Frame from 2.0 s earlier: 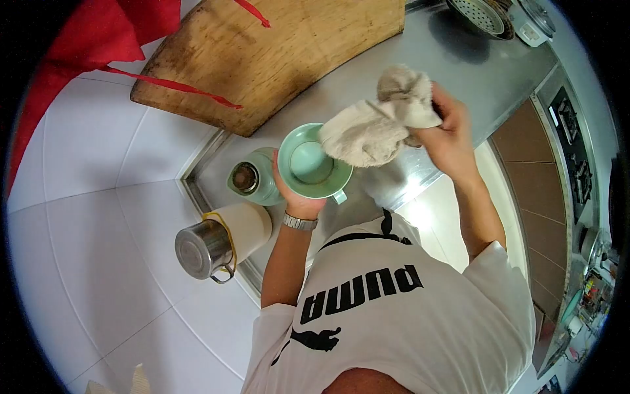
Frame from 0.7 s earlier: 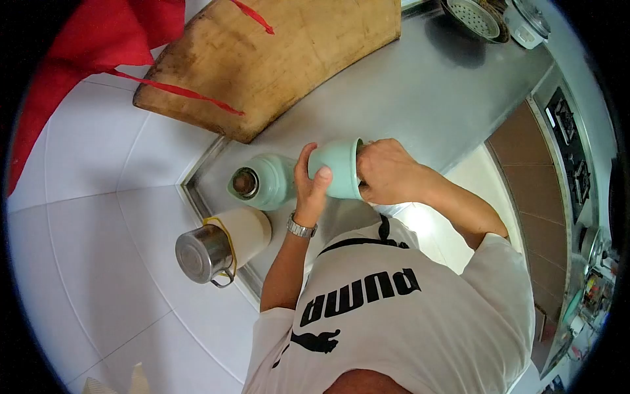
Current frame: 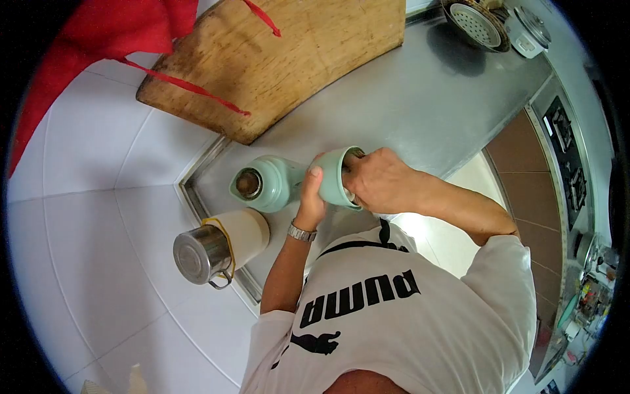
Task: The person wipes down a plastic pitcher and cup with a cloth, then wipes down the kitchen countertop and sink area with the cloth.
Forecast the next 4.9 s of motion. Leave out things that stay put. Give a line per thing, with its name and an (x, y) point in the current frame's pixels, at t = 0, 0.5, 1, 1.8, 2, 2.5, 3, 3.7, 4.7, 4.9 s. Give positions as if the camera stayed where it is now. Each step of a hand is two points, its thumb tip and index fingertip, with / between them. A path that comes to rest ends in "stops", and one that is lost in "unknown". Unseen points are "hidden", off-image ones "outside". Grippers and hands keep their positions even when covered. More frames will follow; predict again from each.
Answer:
off-white cloth: (350, 164) (383, 223) (364, 205) (413, 127) (382, 129) (352, 144) (368, 133) (374, 151) (391, 129) (385, 139)
mint green plastic cup: (338, 177) (347, 186) (340, 177) (331, 173) (342, 170) (329, 170) (355, 181) (355, 173) (358, 149) (354, 163)
left hand: (313, 167)/(330, 154) (344, 196)/(320, 150) (325, 179)/(325, 154) (291, 166)/(318, 155) (304, 158)/(330, 148) (302, 172)/(301, 150) (309, 151)/(344, 153) (364, 198)/(323, 149) (338, 173)/(341, 173) (339, 192)/(347, 193)
right hand: (361, 190)/(360, 181) (355, 206)/(339, 185) (361, 182)/(348, 169) (419, 140)/(414, 109) (392, 152)/(379, 109) (352, 158)/(346, 145) (383, 164)/(376, 143) (362, 167)/(358, 165) (377, 153)/(370, 141) (374, 162)/(368, 147)

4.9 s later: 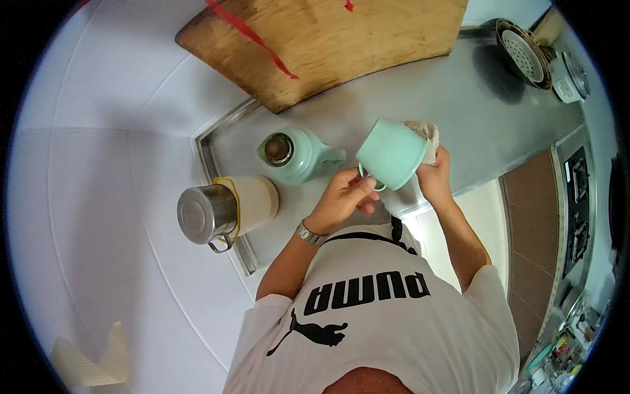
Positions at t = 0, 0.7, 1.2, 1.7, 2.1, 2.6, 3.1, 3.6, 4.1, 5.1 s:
off-white cloth: (427, 138) (273, 131) (253, 167) (282, 108) (316, 115) (333, 111) (313, 107) (266, 149) (264, 151) (277, 138)
mint green plastic cup: (392, 154) (227, 193) (213, 147) (197, 156) (249, 114) (272, 111) (184, 154) (208, 152) (212, 152) (213, 156)
brown cork stopper: (278, 149) (278, 149) (278, 149) (278, 149) (278, 149) (275, 149) (231, 155) (252, 157) (255, 159) (256, 161)
left hand: (372, 179)/(377, 181) (248, 202)/(251, 197) (231, 163)/(235, 162) (218, 169)/(223, 167) (257, 146)/(254, 150) (291, 144)/(271, 147) (217, 150)/(221, 151) (233, 156)/(239, 161) (237, 157)/(242, 160) (237, 162)/(245, 166)
right hand: (411, 157)/(408, 141) (296, 147)/(279, 123) (271, 165)/(254, 148) (298, 85)/(286, 92) (324, 97)/(308, 99) (359, 86)/(333, 80) (329, 103)/(310, 101) (279, 140)/(260, 136) (281, 141)/(269, 138) (276, 145)/(271, 125)

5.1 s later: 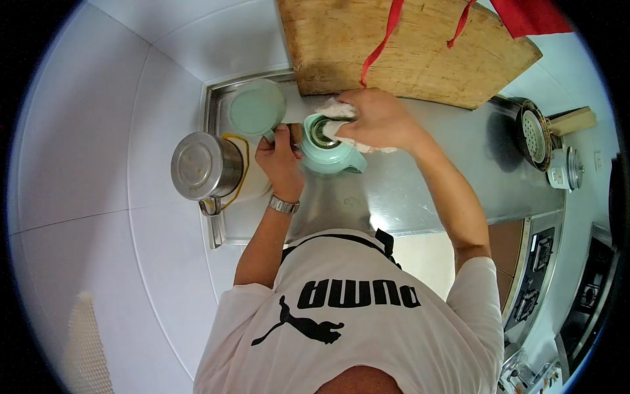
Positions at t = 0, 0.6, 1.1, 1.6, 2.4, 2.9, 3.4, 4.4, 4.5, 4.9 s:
off-white cloth: (342, 120) (361, 126) (373, 120) (401, 137) (405, 142) (388, 125) (357, 148) (310, 105) (291, 98) (250, 86)
mint green plastic cup: (257, 107) (259, 106) (316, 84) (377, 106) (352, 117) (354, 131) (332, 128) (263, 78) (240, 72) (198, 58)
mint green thermos pitcher: (329, 147) (329, 147) (329, 147) (329, 147) (329, 147) (329, 147) (334, 149) (281, 112) (264, 103) (225, 88)
left hand: (280, 125)/(287, 132) (285, 125)/(291, 132) (321, 118)/(313, 127) (342, 141)/(328, 130) (313, 139)/(300, 167) (326, 160)/(305, 171) (342, 149)/(294, 123) (296, 157)/(250, 139) (278, 182)/(251, 168) (223, 213)/(207, 215)
right hand: (340, 127)/(338, 106) (349, 114)/(343, 92) (365, 105)/(355, 95) (398, 125)/(390, 114) (405, 131)/(398, 122) (393, 123)/(386, 100) (357, 147)/(347, 149) (303, 128)/(310, 113) (286, 114)/(292, 101) (242, 94)/(249, 81)

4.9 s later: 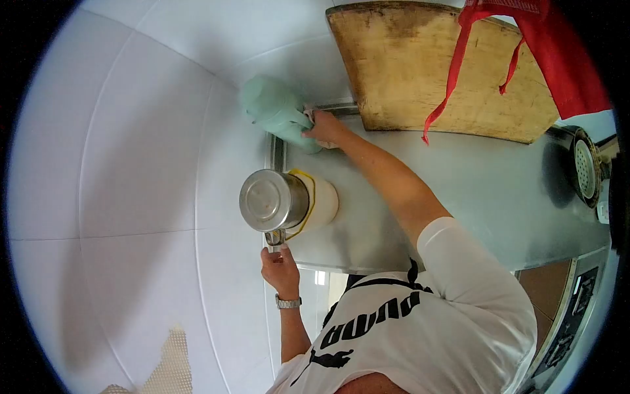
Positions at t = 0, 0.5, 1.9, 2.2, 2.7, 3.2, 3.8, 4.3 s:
off-white cloth: (315, 123) (376, 161) (449, 204) (437, 189) (381, 241) (349, 291) (282, 227) (285, 280)
mint green plastic cup: (263, 98) (273, 115) stops
mint green thermos pitcher: (290, 122) (309, 140) stops
cream thermos with steel cap: (290, 201) (290, 202) (287, 186) (291, 191) stops
left hand: (286, 245)/(271, 245) (286, 231)/(275, 228) (280, 218)/(273, 227) (307, 280)/(289, 279) (326, 336)/(320, 335) (312, 370)/(315, 371) (334, 383)/(340, 384) (327, 376)/(332, 378)
right hand: (308, 132)/(314, 118) (386, 176)/(384, 155) (455, 221)/(456, 205) (437, 214)/(437, 196) (395, 261)/(388, 245) (355, 292)/(351, 283) (278, 227)/(284, 221) (284, 287)/(282, 276)

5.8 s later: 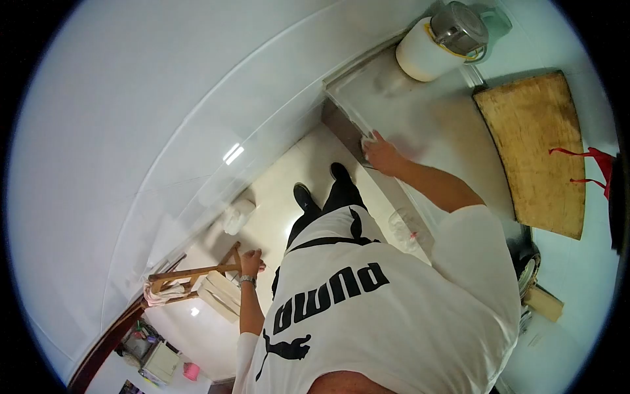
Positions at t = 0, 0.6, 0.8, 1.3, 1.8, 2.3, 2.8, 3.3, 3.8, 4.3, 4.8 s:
off-white cloth: (368, 144) (373, 143) (406, 182) (425, 222) (427, 231) (472, 283) (465, 242) (473, 271) (480, 314) (450, 293) (477, 332)
left hand: (259, 251)/(261, 256) (286, 265)/(285, 272) (272, 236)/(271, 241) (286, 170)/(281, 177) (259, 233)/(252, 230) (373, 208)/(368, 213) (381, 195)/(374, 196) (352, 213)/(347, 210) (437, 272)/(432, 271) (425, 265)/(424, 259) (442, 271)/(439, 272)
right hand: (375, 157)/(370, 150) (384, 158)/(376, 147) (411, 198)/(403, 188) (423, 234)/(430, 222) (431, 242)/(433, 235) (467, 278)/(473, 282) (452, 240)/(458, 233) (463, 272)/(471, 268) (476, 312)/(481, 312) (455, 295)/(456, 292) (476, 333)/(477, 334)

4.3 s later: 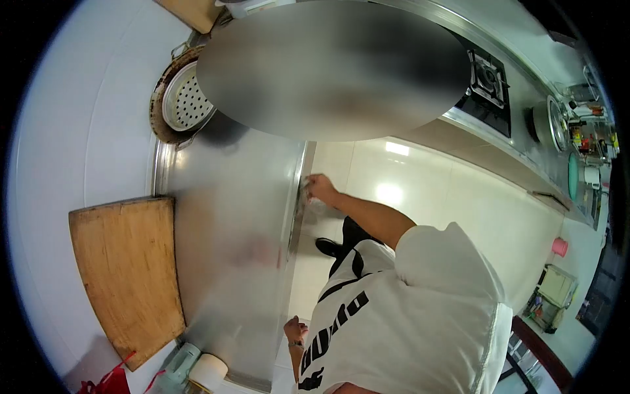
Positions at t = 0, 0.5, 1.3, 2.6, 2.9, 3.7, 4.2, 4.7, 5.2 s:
off-white cloth: (311, 197) (327, 75) (469, 177) (495, 295) (510, 286) (535, 267) (548, 289) (558, 289) (570, 284)
left hand: (302, 318)/(299, 321) (293, 295)/(297, 301) (287, 270)/(289, 277) (454, 273)/(448, 274) (497, 289)/(496, 275) (538, 249)/(538, 244) (546, 273)/(545, 270) (555, 282)/(555, 275) (569, 280)/(568, 279)
right hand: (309, 184)/(304, 180) (331, 79)/(329, 69) (466, 176)/(471, 179) (501, 292)/(497, 285) (519, 297)/(519, 284) (530, 288)/(532, 282) (548, 304)/(550, 300) (561, 296)/(561, 296) (572, 287)/(572, 287)

